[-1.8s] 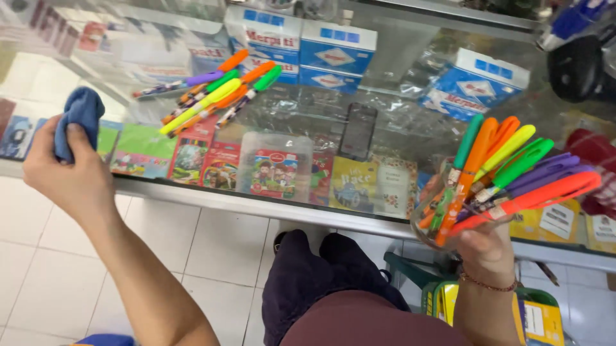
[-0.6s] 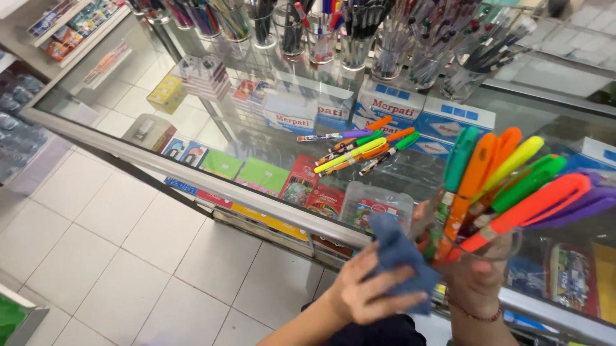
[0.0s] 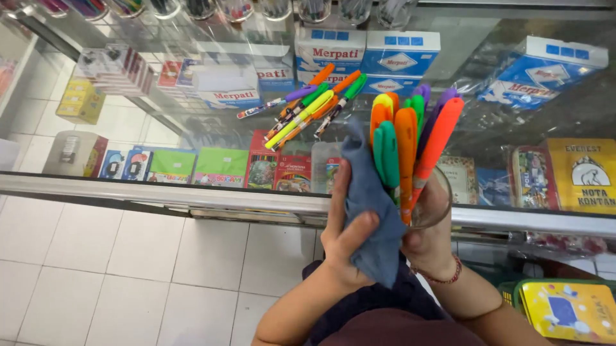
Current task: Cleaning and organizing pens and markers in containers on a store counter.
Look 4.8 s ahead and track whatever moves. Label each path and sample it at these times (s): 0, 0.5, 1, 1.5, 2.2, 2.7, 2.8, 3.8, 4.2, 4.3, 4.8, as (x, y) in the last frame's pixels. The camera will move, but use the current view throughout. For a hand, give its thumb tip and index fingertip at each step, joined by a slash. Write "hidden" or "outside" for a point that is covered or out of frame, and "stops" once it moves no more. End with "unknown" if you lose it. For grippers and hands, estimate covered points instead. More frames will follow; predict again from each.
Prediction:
blue cloth: (372, 211) (357, 208) (367, 225) (387, 231) (360, 242) (329, 225) (325, 225) (375, 205) (395, 139) (382, 109) (356, 120)
clear cup of neon pens: (414, 192) (425, 209) (427, 193) (417, 193) (404, 212) (384, 221) (382, 207) (418, 199) (526, 179) (569, 186) outside
left hand: (398, 238)/(375, 214) (356, 239)/(348, 174) (362, 232)/(355, 204) (422, 267)/(417, 253) (385, 275)/(365, 249) (351, 272)/(323, 219) (355, 266)/(322, 224) (370, 204)/(376, 192) (406, 164)/(384, 129) (400, 142)/(392, 108) outside
right hand: (413, 245)/(399, 153) (430, 217)/(419, 162) (382, 221)/(421, 160) (436, 215)/(388, 169) (423, 228)/(382, 178) (435, 244)/(378, 163) (408, 214)/(384, 164) (395, 240)/(415, 170) (526, 167)/(560, 146) (576, 196)/(592, 176) outside

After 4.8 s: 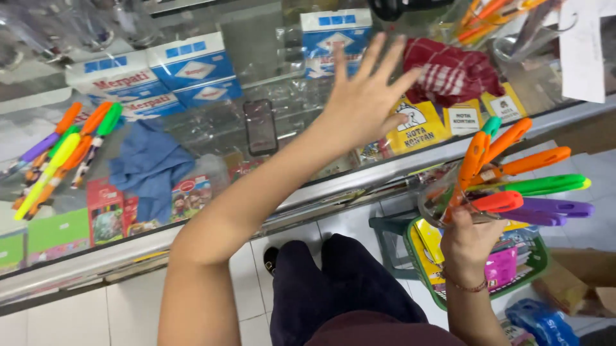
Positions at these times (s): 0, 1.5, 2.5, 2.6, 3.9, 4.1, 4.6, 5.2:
red checked cloth: (450, 71) (230, 200) (79, 249) (55, 266) (139, 246) (28, 248) outside outside
clear cup of neon pens: (457, 195) (284, 238) outside outside outside (55, 232) (128, 188) (157, 39)
left hand: (401, 118)/(412, 66) (266, 266)/(251, 229) (121, 274)/(110, 254) (108, 290)/(84, 271) (142, 262)/(146, 250) (42, 264)/(19, 244) outside (178, 160)/(147, 125)
right hand: (458, 206)/(469, 191) (397, 271)/(348, 220) (134, 242)/(145, 182) (128, 267)/(124, 198) (150, 251)/(130, 208) (159, 207)/(176, 156) (205, 175)/(203, 136) (193, 57)/(192, 26)

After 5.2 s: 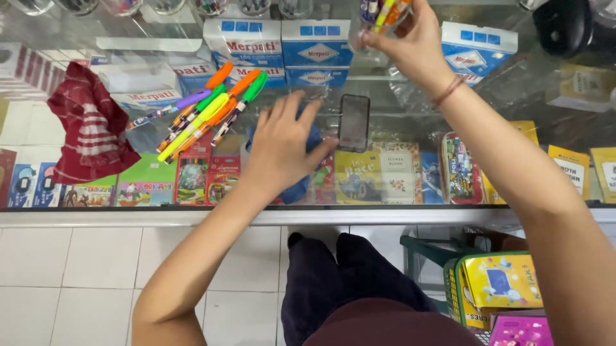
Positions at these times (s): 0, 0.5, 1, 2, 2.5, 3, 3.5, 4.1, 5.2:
clear cup of neon pens: (383, 17) (352, 1) (347, 7) outside stops
bunch of neon pens: (204, 111) (204, 111) (227, 105) (261, 85) (246, 68) (252, 68) (251, 80) (254, 77) (209, 81)
left hand: (332, 144)/(316, 101) (289, 168)/(272, 126) (227, 139)/(198, 90) (262, 115)/(239, 79) (265, 85)/(226, 41) (256, 96)/(225, 42) (252, 91)/(232, 47) (257, 87)/(251, 58) (228, 78)/(217, 51)
right hand: (368, 39)/(385, 6) (341, 1)/outside outside (283, 78)/(278, 45) (231, 101)/(235, 50) (246, 87)/(248, 55) (256, 79)/(251, 67) (271, 58)/(264, 54) outside

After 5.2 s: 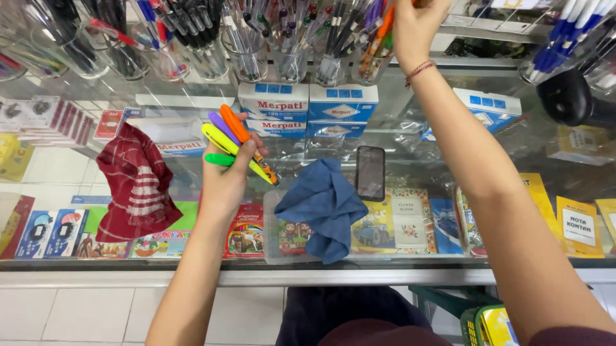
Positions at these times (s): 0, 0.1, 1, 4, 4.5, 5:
bunch of neon pens: (234, 142) (233, 143) (265, 230) hidden (372, 32) (372, 32)
left hand: (253, 141)/(244, 117) (251, 142)/(241, 116) (296, 219)/(281, 210) (272, 169)/(247, 138) (271, 168)/(249, 137) (287, 181)/(274, 146)
right hand: outside outside/(398, 0) (280, 242)/(224, 181) unknown

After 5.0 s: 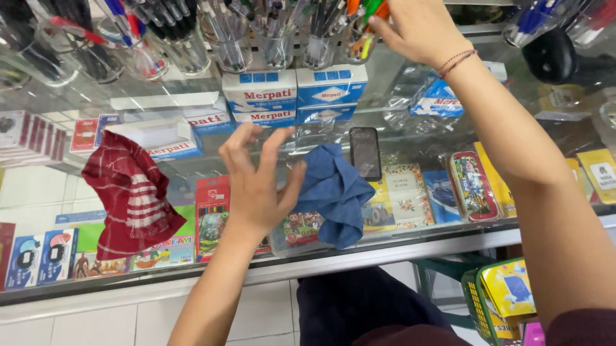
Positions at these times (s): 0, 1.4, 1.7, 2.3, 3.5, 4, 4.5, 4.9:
blue cloth: (333, 192) (496, 230) (413, 93) (419, 35) (583, 224) (421, 257) (332, 287) (527, 261)
clear cup of orange pens: hidden outside outside outside (596, 117) (593, 126) (591, 134) (591, 134)
left hand: (304, 166)/(291, 131) (439, 240)/(475, 212) (409, 124)/(412, 93) (431, 56)/(424, 34) (586, 263)/(605, 246) (385, 288)/(413, 264) (340, 310)/(343, 312) (512, 280)/(529, 269)
right hand: (376, 25)/(391, 13) outside (614, 117)/outside (609, 120)/outside (596, 123)/(610, 107) unknown

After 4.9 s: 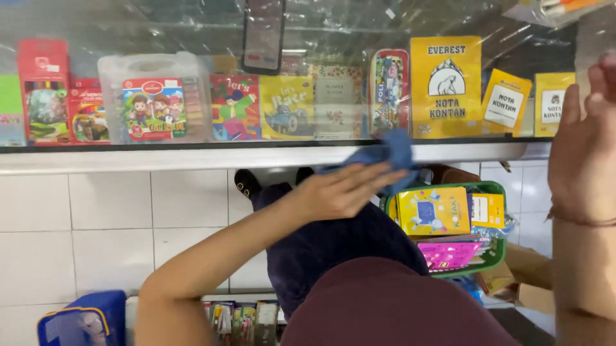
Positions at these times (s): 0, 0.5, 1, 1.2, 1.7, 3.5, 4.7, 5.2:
blue cloth: (383, 161) (486, 135) (252, 136) (125, 144) outside outside stops
red checked cloth: hidden hidden outside outside outside outside (56, 144) hidden
left hand: (366, 182)/(385, 171) (462, 197)/(470, 174) (242, 202)/(247, 185) (149, 205)/(148, 183) outside outside (96, 177)/(76, 169) unknown
right hand: (588, 105)/(607, 71) (482, 189)/(482, 160) (284, 169)/(267, 157) (171, 190)/(144, 167) (78, 193)/(17, 184) (525, 82)/(533, 63) unknown

